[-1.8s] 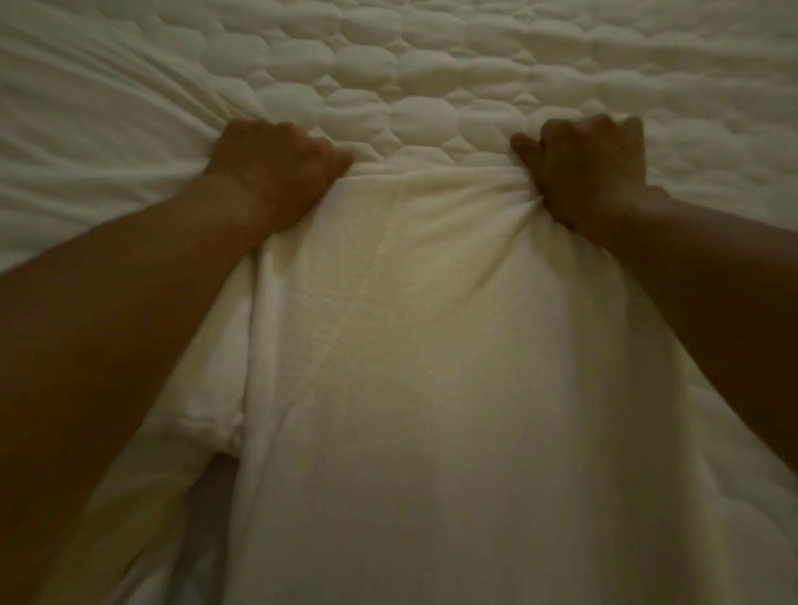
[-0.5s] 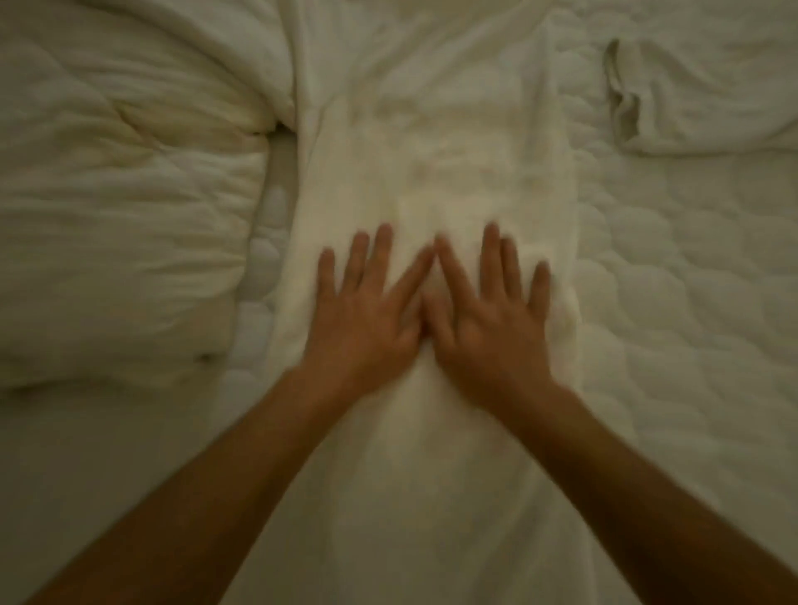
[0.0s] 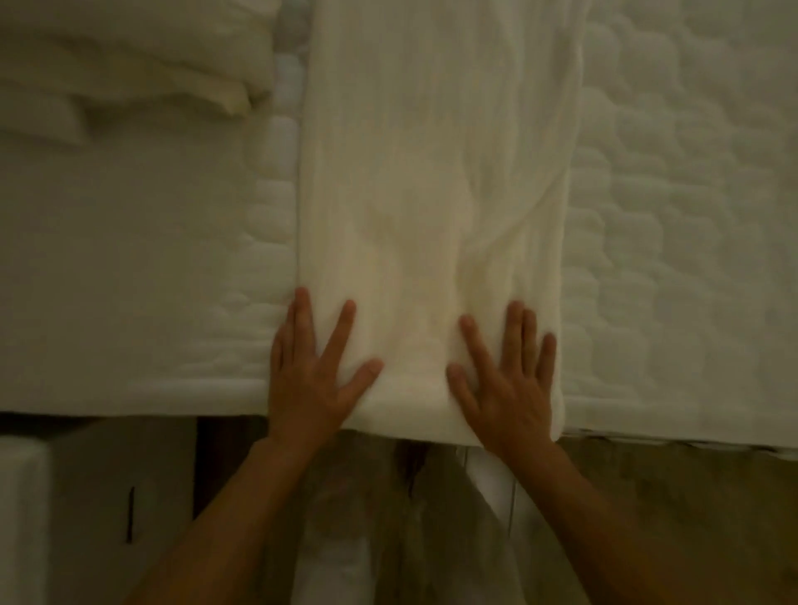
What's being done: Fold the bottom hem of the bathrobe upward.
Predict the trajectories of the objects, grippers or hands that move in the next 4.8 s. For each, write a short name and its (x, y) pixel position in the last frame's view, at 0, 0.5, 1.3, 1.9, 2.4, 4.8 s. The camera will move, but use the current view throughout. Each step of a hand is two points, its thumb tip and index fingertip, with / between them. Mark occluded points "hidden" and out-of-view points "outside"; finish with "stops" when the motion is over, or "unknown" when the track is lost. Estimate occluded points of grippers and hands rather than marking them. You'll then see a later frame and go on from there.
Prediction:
white bathrobe: (434, 137) (443, 208) (464, 123) (454, 1) (455, 26) outside
left hand: (375, 365)/(345, 305) (364, 469)/(338, 411) (264, 374)/(268, 343) (444, 120)/(427, 72) (420, 189)/(400, 127) outside
right hand: (454, 372)/(476, 318) (521, 460)/(531, 430) (691, 415)/(679, 415) (452, 117)/(470, 60) (448, 169)/(470, 106) outside

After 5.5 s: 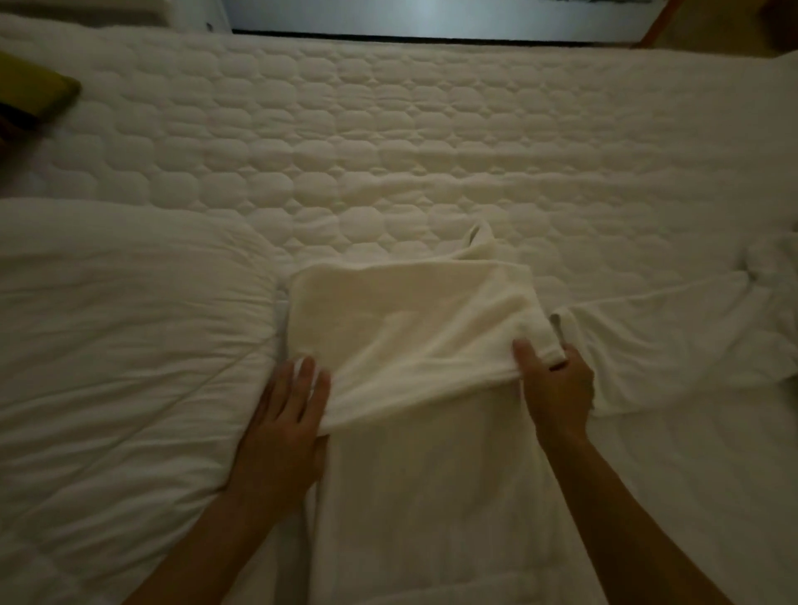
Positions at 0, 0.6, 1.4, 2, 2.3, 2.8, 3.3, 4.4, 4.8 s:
white bathrobe: (430, 449) (428, 445) (428, 455) (426, 539) (426, 539) (433, 555) outside (412, 345) (417, 340)
left hand: (323, 437)/(325, 379) (389, 329)/(376, 286) (385, 404)/(375, 348) outside outside outside outside (393, 331)/(370, 288) (333, 289)/(291, 291)
right hand: (516, 339)/(534, 340) (438, 307)/(467, 265) (474, 367)/(495, 320) outside outside outside outside (406, 301)/(413, 251) (506, 246)/(525, 243)

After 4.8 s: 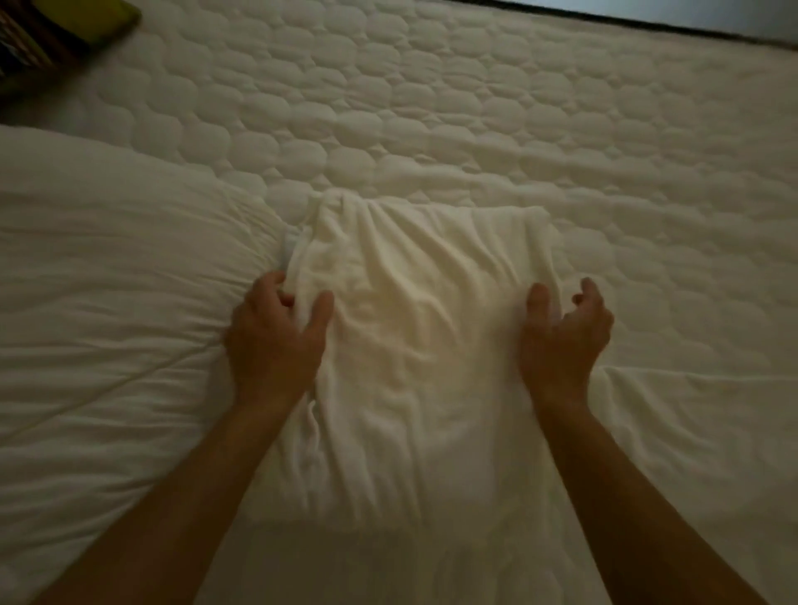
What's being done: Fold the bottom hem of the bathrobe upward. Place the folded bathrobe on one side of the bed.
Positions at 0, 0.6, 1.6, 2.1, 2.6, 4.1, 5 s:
white bathrobe: (424, 355) (420, 361) (413, 359) (416, 368) (416, 368) outside outside
left hand: (327, 293)/(286, 283) (296, 216)/(285, 259) (245, 368)/(241, 409) (261, 377)/(257, 417) (331, 327)/(310, 333) outside outside
right hand: (543, 284)/(572, 282) (580, 224)/(557, 257) (569, 382)/(561, 436) (571, 413)/(563, 467) (516, 351)/(520, 355) outside outside

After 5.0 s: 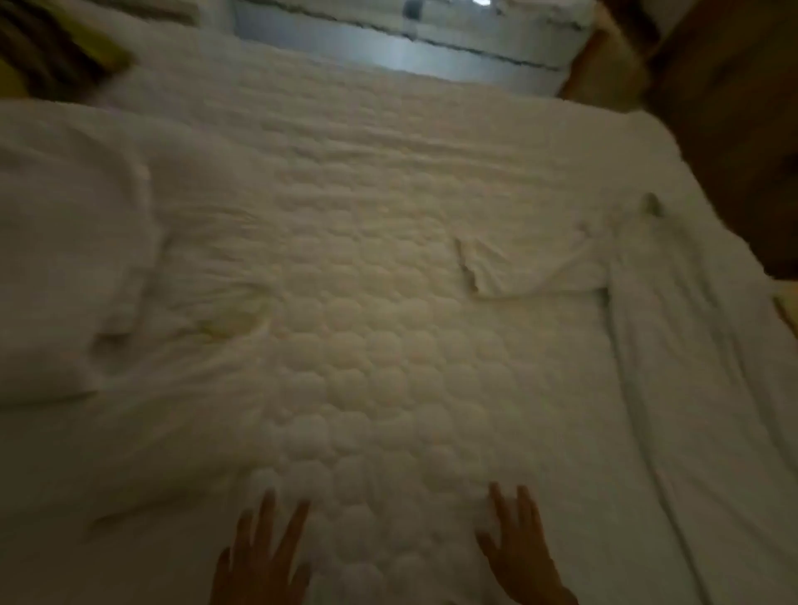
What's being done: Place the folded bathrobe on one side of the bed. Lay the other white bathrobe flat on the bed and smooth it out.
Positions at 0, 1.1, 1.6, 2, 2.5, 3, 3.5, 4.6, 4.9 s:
white bathrobe: (704, 393) (704, 393) (704, 393) (704, 393) (680, 302) (675, 289) (685, 301) (728, 363) (769, 385)
left hand: (309, 544)/(302, 495) outside/(791, 522) (762, 407)/(724, 388) (702, 338)/(676, 319) (682, 232)/(662, 237) (657, 198)/(647, 204) (697, 264)/(678, 263) outside outside
right hand: (474, 519)/(503, 478) outside outside (730, 336)/(722, 313) (687, 264)/(691, 240) (680, 268)/(686, 245) (681, 267)/(685, 247) outside outside

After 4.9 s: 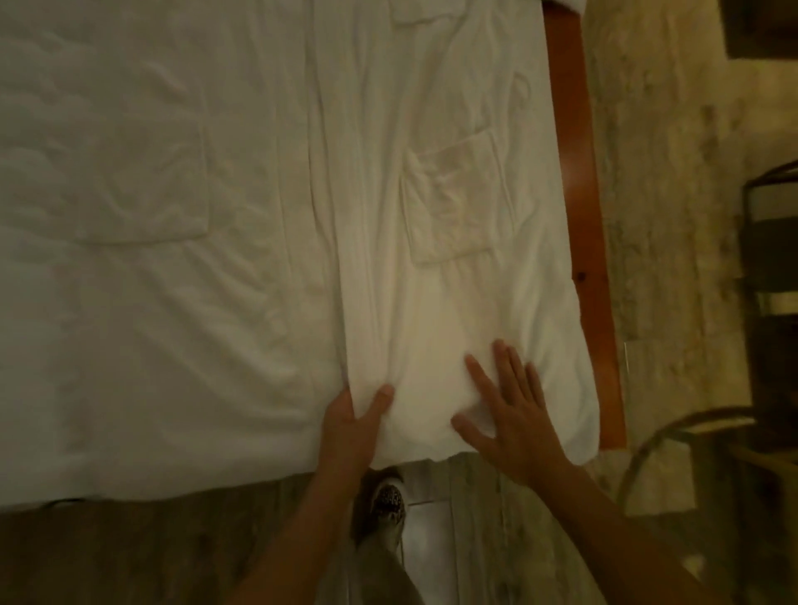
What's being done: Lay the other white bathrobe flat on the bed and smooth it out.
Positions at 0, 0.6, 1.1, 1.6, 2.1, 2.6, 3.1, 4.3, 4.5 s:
white bathrobe: (330, 137) (326, 187) (319, 205) (328, 181) (233, 18) (263, 13) outside outside outside
left hand: (391, 387)/(379, 374) (152, 444)/(81, 457) (120, 553)/(108, 543) (123, 473)/(123, 457) outside outside outside outside outside
right hand: (456, 417)/(475, 356) (565, 442)/(567, 456) (589, 502)/(586, 503) (403, 438)/(421, 452) (102, 123)/(143, 107) outside outside outside outside

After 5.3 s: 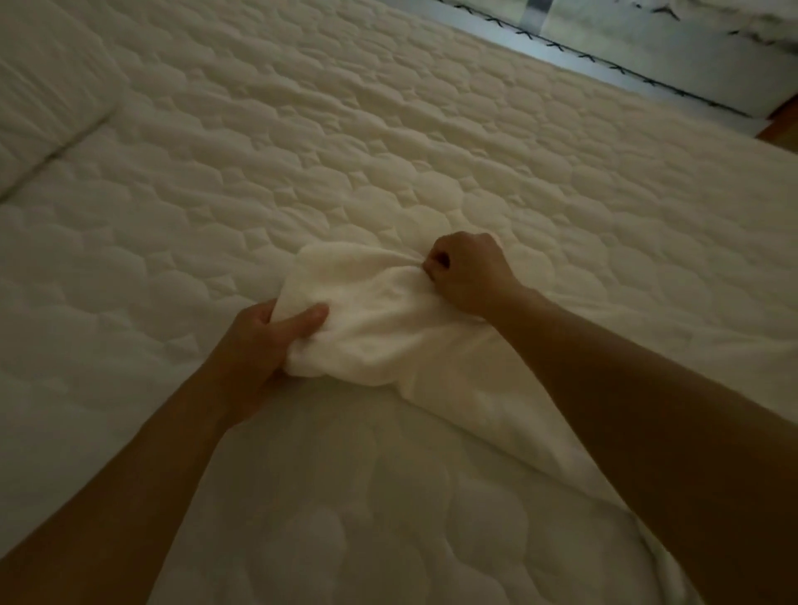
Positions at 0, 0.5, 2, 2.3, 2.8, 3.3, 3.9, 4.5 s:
white bathrobe: (561, 418) outside (675, 477) (647, 472) (611, 440) (500, 407) (640, 417) (528, 443)
left hand: (324, 302)/(330, 300) (298, 268)/(300, 278) (335, 222)/(302, 222) (325, 300)/(317, 297) (289, 298)/(280, 316) (242, 296)/(247, 317) (311, 315)/(290, 325) (259, 341)/(250, 357)
right hand: (431, 258)/(433, 268) (444, 423)/(484, 354) (563, 315)/(580, 286) (559, 318)/(578, 288) (551, 306)/(567, 290) (265, 257)/(261, 261) (336, 229)/(334, 220) (311, 226)/(291, 229)

